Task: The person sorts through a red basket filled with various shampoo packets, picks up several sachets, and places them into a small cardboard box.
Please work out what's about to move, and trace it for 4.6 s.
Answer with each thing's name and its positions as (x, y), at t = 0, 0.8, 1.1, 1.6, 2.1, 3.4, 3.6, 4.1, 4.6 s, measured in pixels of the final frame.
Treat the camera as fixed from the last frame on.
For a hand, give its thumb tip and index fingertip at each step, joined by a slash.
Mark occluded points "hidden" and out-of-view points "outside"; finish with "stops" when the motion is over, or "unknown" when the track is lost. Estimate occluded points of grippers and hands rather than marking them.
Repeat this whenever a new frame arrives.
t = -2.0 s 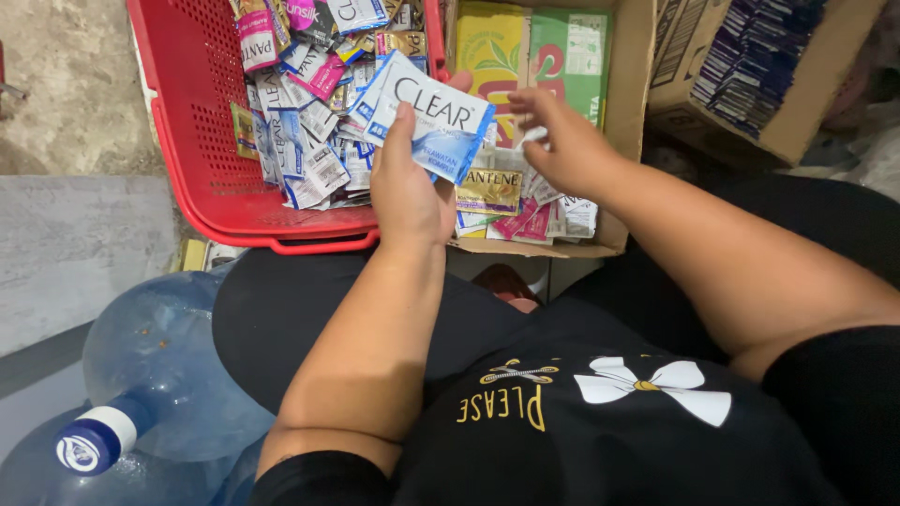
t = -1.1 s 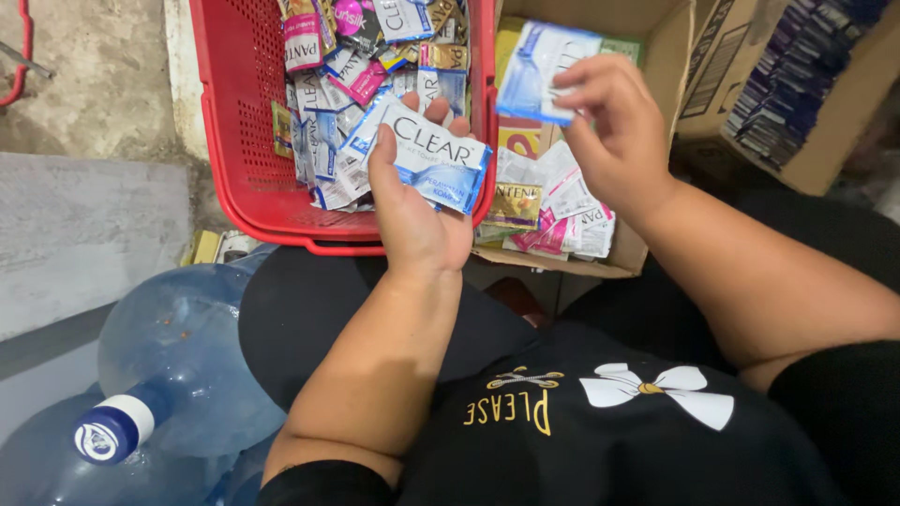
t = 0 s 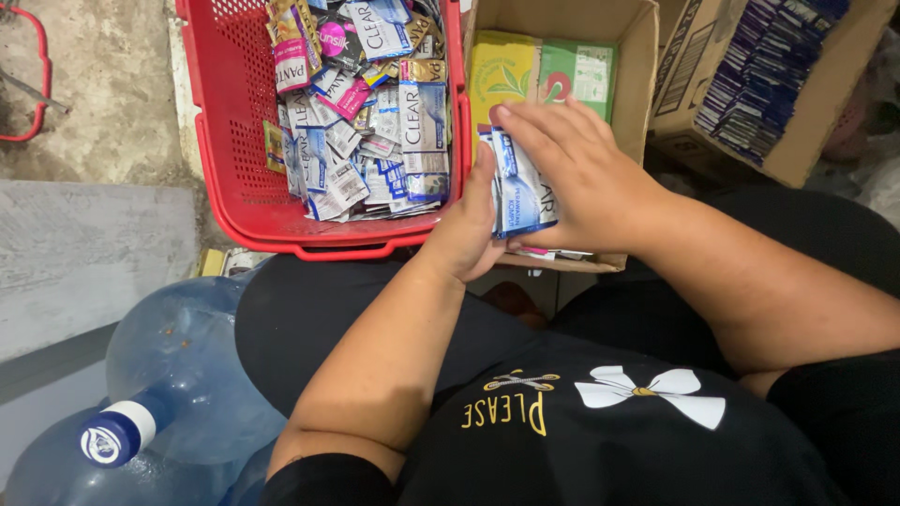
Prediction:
stack of blue and white Clear sachets: (517, 186) (431, 159) (436, 160) (418, 158) (406, 161) (413, 160) (413, 160) (411, 161) (451, 171)
blue and white Clear sachet: (523, 183) (433, 159) (438, 160) (420, 158) (408, 161) (416, 160) (415, 160) (413, 160) (454, 170)
gold Pantene sachet: (492, 202) (492, 202) (492, 202) (491, 173) (490, 141) (483, 130) stops
black and white Pantene sachet: hidden hidden hidden hidden (490, 199) (506, 230) stops
left hand: (484, 145)/(540, 140) (382, 127)/(428, 102) (391, 129)/(433, 104) (373, 130)/(410, 99) (365, 134)/(397, 105) (371, 132)/(404, 103) (371, 131)/(404, 102) (369, 133)/(402, 103) (426, 134)/(466, 115)
right hand: (520, 244)/(504, 114) (512, 213)/(499, 174) (500, 251)/(467, 240) (486, 209)/(482, 203) (523, 170)/(518, 164) (524, 208)/(506, 201) (514, 196)/(500, 163) (531, 190)/(523, 180) (563, 171)/(560, 160)

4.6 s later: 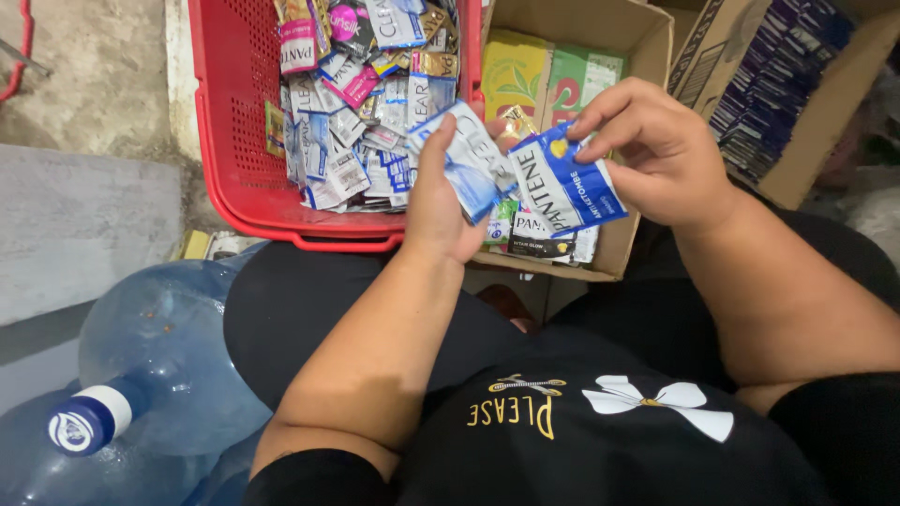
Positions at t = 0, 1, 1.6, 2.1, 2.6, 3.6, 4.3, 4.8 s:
stack of blue and white Clear sachets: (464, 159) (469, 139) (438, 142) (440, 142) (460, 150) (450, 149) (500, 160) (448, 131)
blue and white Clear sachet: (467, 159) hidden (441, 142) (443, 142) (462, 150) (453, 149) hidden hidden
blue and white Clear sachet: hidden hidden hidden hidden (585, 157) (554, 179) (503, 158) (450, 131)
blue and white Pantene sachet: (567, 180) (527, 154) (504, 183) (504, 183) (504, 183) hidden hidden hidden
yellow and pink Pantene sachet: hidden hidden hidden hidden (570, 203) (499, 217) stops
left hand: (443, 118)/(483, 102) (500, 127)/(505, 103) (434, 112)/(435, 85) (432, 112)/(441, 84) (457, 118)/(466, 96) (441, 117)/(453, 95) (442, 129)/(514, 108) (357, 149)/(440, 78)
right hand: (588, 168)/(588, 156) (545, 152)/(536, 123) (562, 188)/(556, 157) (585, 228)/(548, 179) (626, 174)/(614, 181) (592, 153)/(586, 146) (554, 160)/(539, 146) (555, 204)/(552, 170)

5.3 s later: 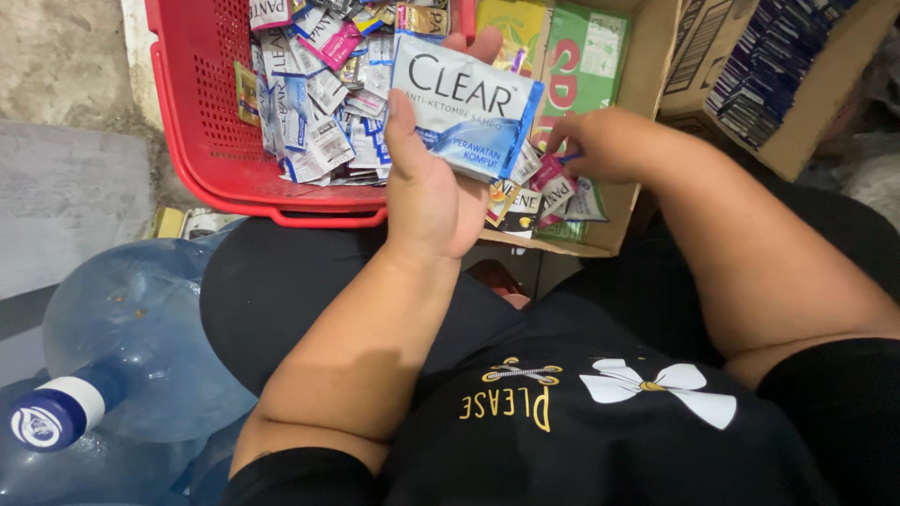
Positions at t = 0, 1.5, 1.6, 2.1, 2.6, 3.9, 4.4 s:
stack of blue and white Clear sachets: (461, 107) (485, 68) (485, 68) (475, 72) (458, 69) stops
blue and white Clear sachet: (464, 107) (489, 68) (489, 68) (479, 72) (462, 69) stops
pale gold Pantene sachet: hidden hidden hidden (556, 141) (570, 102) (566, 62) (566, 62)
left hand: (384, 94)/(450, 39) (444, 101)/(478, 69) (444, 103)/(480, 70) (435, 104)/(472, 66) (427, 98)/(457, 64) (418, 94)/(452, 63) (420, 98)/(455, 68)
right hand: (570, 174)/(555, 148) (543, 168)/(539, 147) (535, 164)/(534, 141) (580, 129)/(564, 109) (593, 86)/(593, 91) (552, 148)/(546, 101) (515, 210)/(489, 195)

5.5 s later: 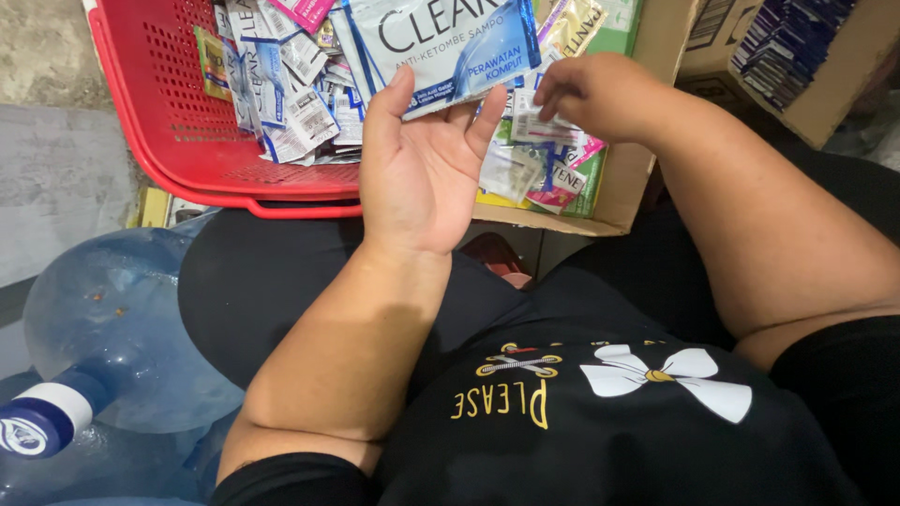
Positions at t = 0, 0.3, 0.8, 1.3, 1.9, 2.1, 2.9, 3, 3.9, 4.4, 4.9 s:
stack of blue and white Clear sachets: (439, 45) (445, 40) (436, 44) (441, 41) (440, 43) (443, 42) (438, 42) (434, 39) hidden hidden (724, 172)
blue and white Clear sachet: (443, 45) (450, 40) (441, 44) (445, 41) (444, 43) (447, 42) (442, 42) (439, 39) hidden hidden (732, 173)
black and white Pantene sachet: hidden hidden hidden (574, 136) (539, 151) (523, 158) (534, 185) stops
dark gold Pantene sachet: hidden hidden (572, 74) (556, 91) (557, 99) hidden hidden hidden hidden hidden hidden
left hand: (399, 74)/(441, 36) (397, 72)/(439, 34) (398, 76)/(440, 38) (400, 78)/(440, 41) (401, 79)/(443, 41) (400, 77)/(444, 39) (399, 81)/(440, 42) (399, 81)/(440, 41) (421, 77)/(453, 31) (453, 90)/(480, 49) (540, 94)/(554, 87)
right hand: (565, 115)/(540, 108) (556, 153)/(533, 86) (576, 122)/(577, 86) (577, 110)/(580, 70) (561, 99)/(561, 82) (552, 145)/(541, 131) (558, 107)/(547, 64) (554, 140)/(527, 119) (475, 99)/(460, 82) (530, 116)/(538, 98) (607, 53)/(568, 20)

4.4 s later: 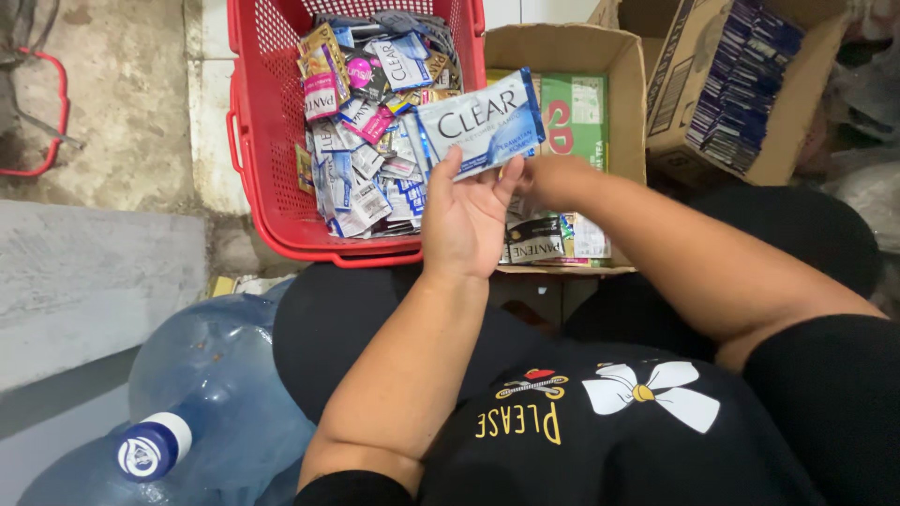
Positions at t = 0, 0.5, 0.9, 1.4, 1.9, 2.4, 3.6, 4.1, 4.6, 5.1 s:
stack of blue and white Clear sachets: (478, 124) (549, 119) (524, 42) (513, 21) (508, 21) (501, 80) stops
blue and white Clear sachet: (481, 124) (552, 119) (525, 42) (513, 21) (508, 21) (501, 80) stops
blue and white Pantene sachet: hidden hidden (508, 142) (508, 142) (508, 142) (515, 141) (450, 101) (445, 114) (498, 136) (547, 165)
black and white Pantene sachet: (534, 240) (534, 240) hidden hidden hidden hidden (522, 250) (532, 244) (611, 197) (571, 181)
left hand: (455, 152)/(472, 125) (522, 158)/(534, 154) (566, 189)/(546, 169) (576, 200)/(580, 186) (575, 200)/(580, 187) (551, 157)/(559, 138) (428, 107)/(446, 94) (439, 115)/(439, 96) (478, 116)/(513, 103) (548, 182)/(563, 173)
right hand: (519, 180)/(525, 168) (565, 122)/(535, 105) (528, 78)/(532, 58) (519, 69)/(545, 45) (524, 76)/(542, 53) (529, 135)/(531, 118) (542, 277)/(537, 271) (553, 242)/(532, 229) (592, 184)/(580, 166) (576, 138)/(580, 120)

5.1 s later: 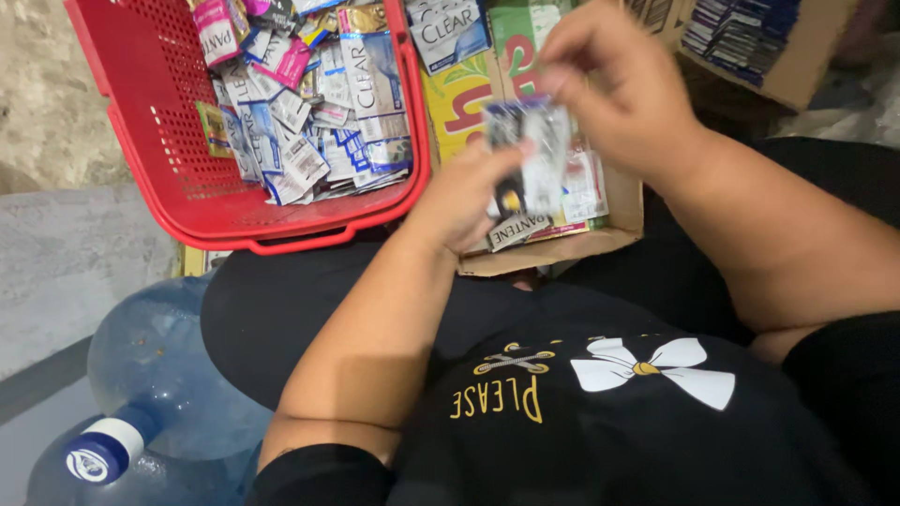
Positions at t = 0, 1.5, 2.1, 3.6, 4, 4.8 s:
black and white Pantene sachet: (532, 162) (474, 142) hidden hidden hidden hidden
black and white Pantene sachet: (517, 228) (486, 105) (491, 114) (406, 84) (398, 77) (423, 82)
green and white sachet: hidden (533, 206) (533, 206) (532, 127) (508, 219) (488, 183)
dark gold Pantene sachet: (527, 141) (527, 141) (527, 141) (527, 141) (527, 141) (537, 159)
left hand: (522, 146)/(542, 129) (467, 121)/(494, 95) (511, 132)/(483, 68) (395, 106)/(393, 73) (384, 99)/(382, 67) (414, 103)/(409, 67)
right hand: (546, 94)/(550, 70) (532, 113)/(515, 71) (533, 124)/(507, 42) (558, 139)/(516, 72) (536, 195)/(501, 160) (552, 129)/(541, 116)

